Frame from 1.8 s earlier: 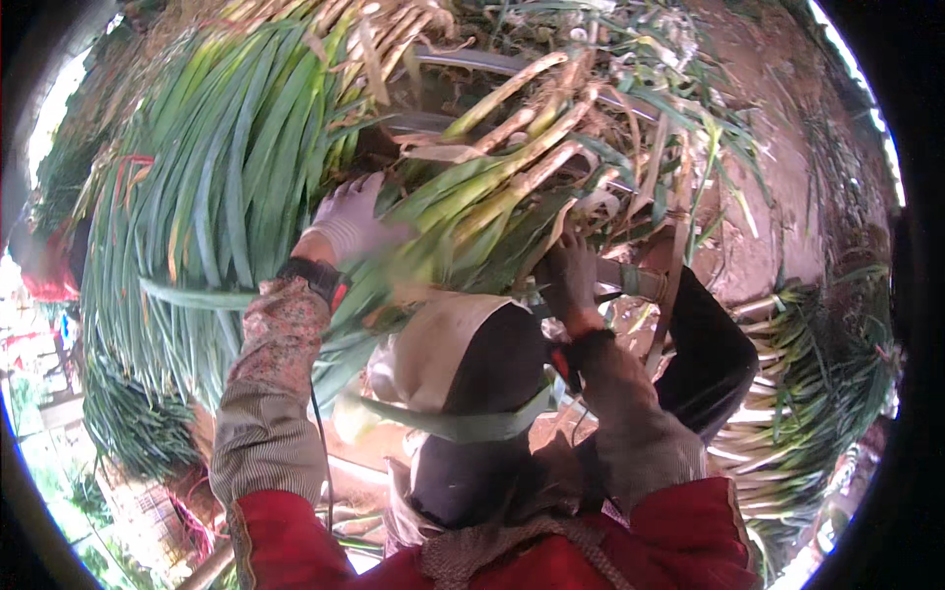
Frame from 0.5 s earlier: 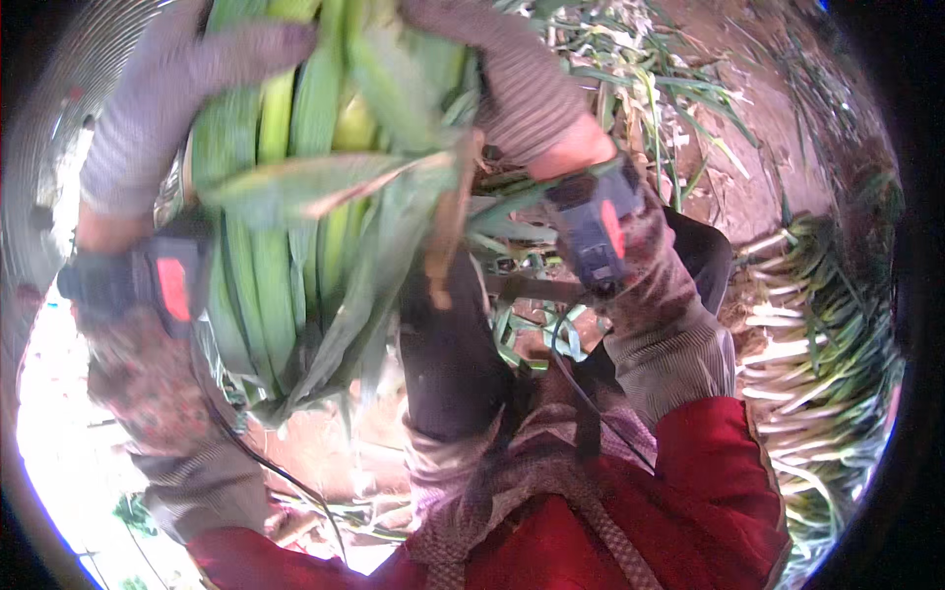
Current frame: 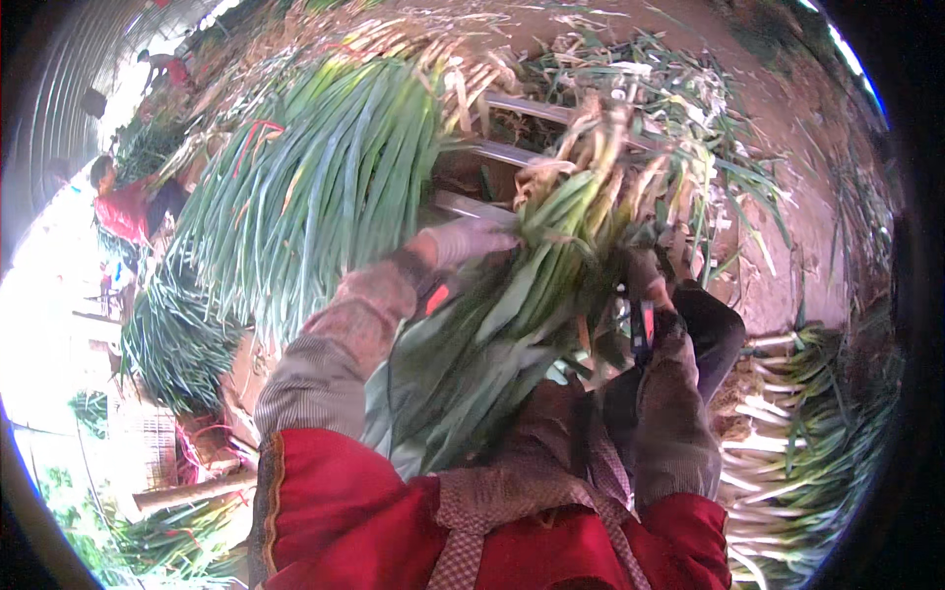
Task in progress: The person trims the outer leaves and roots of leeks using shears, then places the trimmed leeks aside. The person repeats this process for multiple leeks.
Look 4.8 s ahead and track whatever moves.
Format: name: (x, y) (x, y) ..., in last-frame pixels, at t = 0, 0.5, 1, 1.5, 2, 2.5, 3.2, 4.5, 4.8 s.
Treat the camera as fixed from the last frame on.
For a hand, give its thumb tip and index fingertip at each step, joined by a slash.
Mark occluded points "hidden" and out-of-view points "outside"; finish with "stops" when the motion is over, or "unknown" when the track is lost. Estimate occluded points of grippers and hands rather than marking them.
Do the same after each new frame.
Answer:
large bunch of leeks: (558, 243) (590, 241) stops
small bunch of leeks: (406, 155) (406, 155) (414, 128) (456, 207) (531, 252) (515, 226) stops
single long leek: hidden hidden (333, 117) (351, 150) (411, 186) (443, 194) (444, 205) (441, 193) (415, 175)
left hand: (519, 237)/(504, 221) (372, 183)/(330, 144) (403, 179)/(389, 170) (454, 285)/(434, 269) (535, 241)/(522, 208) (445, 204)/(438, 188) (454, 172)/(421, 145) (414, 211)/(412, 193) (393, 188)/(398, 185)
right hand: (613, 251)/(606, 240) (734, 286)/(750, 269) (754, 354)/(762, 336) (724, 405)/(733, 395) (695, 419)/(691, 417) (687, 445)/(687, 440) (657, 469)/(661, 464) (614, 502)/(625, 485) (603, 499)/(614, 491)

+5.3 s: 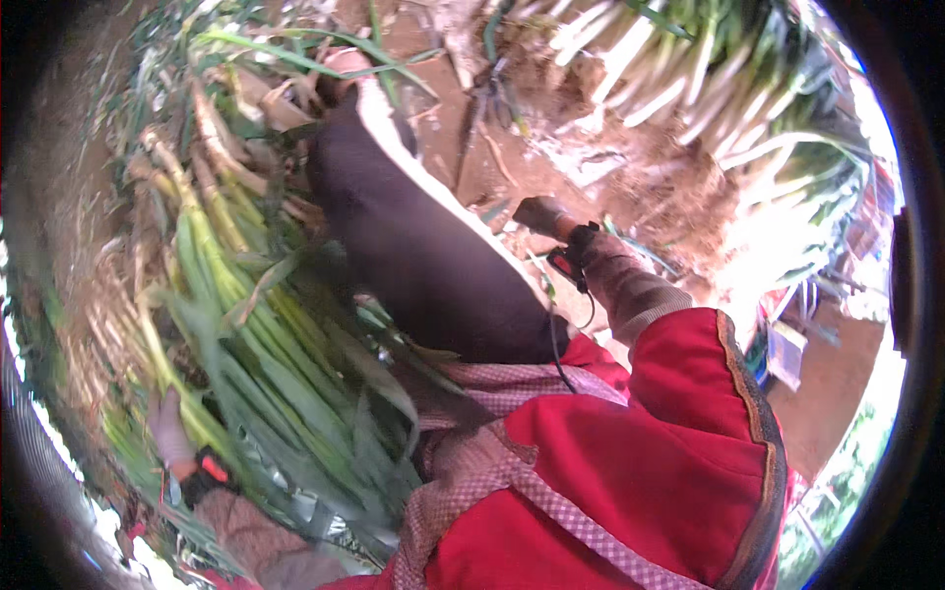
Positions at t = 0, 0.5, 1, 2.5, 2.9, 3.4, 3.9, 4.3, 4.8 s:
large bunch of leeks: (244, 288) (244, 288) (244, 288) (244, 288) (244, 288) (244, 288) (240, 214) (239, 219) (229, 212)
single long leek: (185, 401) (210, 361) (208, 338) (221, 339) stops
metal shears: hidden hidden hidden (319, 393) (306, 373) (323, 220) (331, 202) (315, 194) (303, 187)
left hand: (173, 391)/(161, 384) (219, 379)/(216, 381) (221, 370)/(215, 370) (283, 390)/(253, 328) (294, 402)/(271, 328) (302, 283)/(274, 220) (266, 205)/(264, 201) (263, 203)/(259, 196) (249, 193)/(242, 189)
right hand: (520, 222)/(523, 222) (479, 167)/(481, 157) (502, 163)/(506, 158) outside (314, 543)/(201, 500) (375, 292)/(319, 204) (370, 253)/(356, 200) (343, 240)/(338, 196) (333, 229)/(331, 185)

